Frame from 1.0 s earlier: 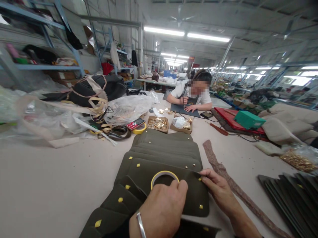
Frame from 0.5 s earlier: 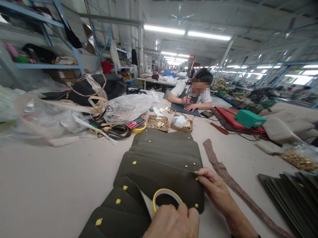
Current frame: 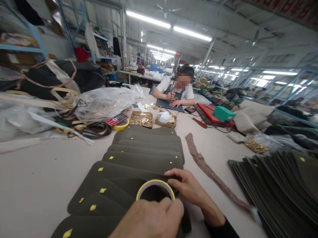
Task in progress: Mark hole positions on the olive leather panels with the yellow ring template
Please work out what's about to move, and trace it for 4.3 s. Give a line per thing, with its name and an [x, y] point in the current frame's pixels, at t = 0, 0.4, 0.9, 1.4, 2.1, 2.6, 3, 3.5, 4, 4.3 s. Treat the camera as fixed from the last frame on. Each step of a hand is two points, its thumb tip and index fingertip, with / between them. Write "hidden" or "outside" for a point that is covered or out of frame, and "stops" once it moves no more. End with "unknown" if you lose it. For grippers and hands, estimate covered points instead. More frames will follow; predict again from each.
yellow tape ring: [145, 178] [141, 163] [147, 166] [160, 170] [161, 164] [154, 165] [153, 164] [153, 165] [156, 164] [161, 167]
olive leather panel: [134, 186] [140, 193] [137, 192] stops
right hand: [168, 182]/[163, 180] [177, 182]/[171, 182] [179, 165]/[178, 164] [180, 181]/[175, 176] [180, 172]/[178, 174] [176, 177]/[175, 181] [175, 178]/[173, 180] [178, 182]/[174, 184] [175, 181]/[173, 183] [179, 181]/[173, 183]

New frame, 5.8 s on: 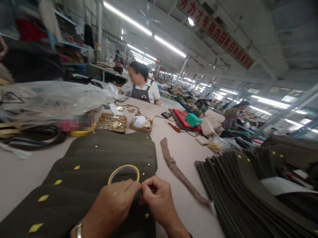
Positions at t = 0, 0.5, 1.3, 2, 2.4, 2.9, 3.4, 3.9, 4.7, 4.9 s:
yellow tape ring: [124, 178] [122, 181] [122, 182] [125, 177] [129, 179] [126, 176] [120, 168] [125, 175] [127, 186] [127, 185]
olive leather panel: [104, 187] [104, 187] [104, 187] [104, 187] [104, 187] [104, 187] [104, 187] [109, 196] [112, 206] [112, 206]
left hand: [134, 193]/[135, 202] [129, 195]/[135, 198] [131, 196]/[135, 198] [135, 184]/[143, 168] [138, 189]/[144, 176] [137, 186]/[140, 189] [131, 176]/[134, 173] [133, 189]/[138, 186] [135, 205]/[136, 208] [135, 206]/[136, 209]
right hand: [144, 185]/[142, 189] [146, 176]/[144, 181] [147, 177]/[143, 181] [151, 180]/[146, 177] [147, 186]/[142, 190] [146, 181]/[143, 184] [153, 170]/[153, 173] [152, 174]/[152, 177] [152, 192]/[149, 197] [151, 191]/[149, 181]

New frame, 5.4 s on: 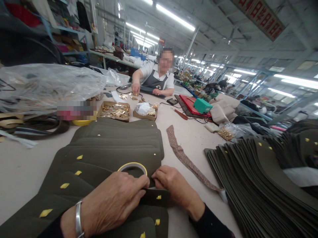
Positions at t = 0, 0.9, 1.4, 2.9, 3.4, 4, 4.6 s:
yellow tape ring: [132, 173] [131, 167] [133, 168] [124, 158] [119, 152] [119, 159] [122, 163]
olive leather panel: [118, 169] [118, 169] [118, 169] [118, 169] [114, 168] [111, 179] [114, 182]
left hand: [142, 190]/[142, 195] [139, 175]/[149, 154] [141, 178]/[150, 167] [130, 169]/[136, 172] [131, 158]/[134, 161] [130, 169]/[130, 174] [132, 174]/[132, 180]
right hand: [156, 179]/[153, 182] [157, 172]/[150, 170] [153, 177]/[148, 182] [159, 163]/[155, 165] [155, 155]/[153, 156] [152, 154]/[151, 152] [152, 173]/[152, 170]

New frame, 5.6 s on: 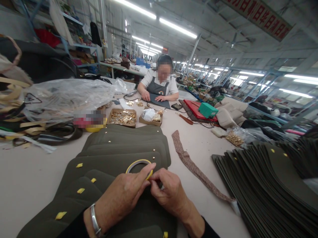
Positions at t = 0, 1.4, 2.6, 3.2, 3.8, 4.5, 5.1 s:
yellow tape ring: [139, 171] [132, 170] [136, 171] [134, 170] [132, 169] [131, 170] [135, 168]
left hand: [146, 182]/[154, 166] [139, 183]/[144, 187] [146, 179]/[153, 163] [145, 177]/[146, 184] [141, 181]/[146, 184] [138, 182]/[145, 184] [145, 175]/[152, 159]
right hand: [155, 181]/[151, 186] [160, 178]/[158, 172] [153, 177]/[148, 176] [153, 177]/[151, 180] [157, 166]/[155, 170] [157, 167]/[154, 168] [156, 172]/[150, 169]

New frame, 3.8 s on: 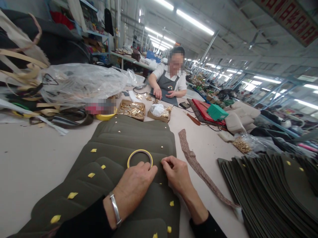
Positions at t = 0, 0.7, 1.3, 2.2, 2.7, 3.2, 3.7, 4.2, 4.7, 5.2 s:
yellow tape ring: [140, 161] [139, 162] [145, 161] [147, 160] [142, 160] [139, 155] [140, 160] [141, 163] [139, 164] [148, 163]
olive leather panel: [130, 177] [130, 177] [130, 177] [130, 177] [130, 177] [130, 177] [128, 185] stops
left hand: [148, 173]/[152, 178] [145, 174]/[151, 178] [154, 169]/[162, 154] [155, 169]/[160, 159] [153, 167]/[154, 172] [151, 165]/[153, 165] [153, 171]/[155, 171] [152, 176]/[154, 177] [152, 176]/[155, 176] [155, 176]/[160, 176]
right hand: [164, 162]/[161, 165] [164, 162]/[160, 163] [165, 167]/[160, 164] [163, 168]/[158, 169] [163, 170]/[159, 173] [167, 157]/[164, 159] [168, 162]/[169, 165] [166, 178]/[163, 183] [167, 182]/[162, 185] [165, 182]/[162, 189]

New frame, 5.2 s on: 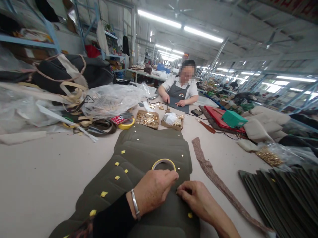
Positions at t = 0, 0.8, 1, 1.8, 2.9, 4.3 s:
yellow tape ring: [163, 169] [160, 171] [158, 170] [156, 167] [147, 154] [58, 159]
left hand: [170, 182]/[176, 182] [171, 181]/[174, 183] [171, 179]/[172, 186] [165, 179]/[168, 183] [159, 161]/[160, 164] [81, 156]/[88, 146]
right hand: [180, 189]/[177, 197] [182, 182]/[177, 185] [178, 180]/[177, 184] [179, 168]/[177, 171] [182, 169]/[177, 163] [158, 174]/[160, 174]

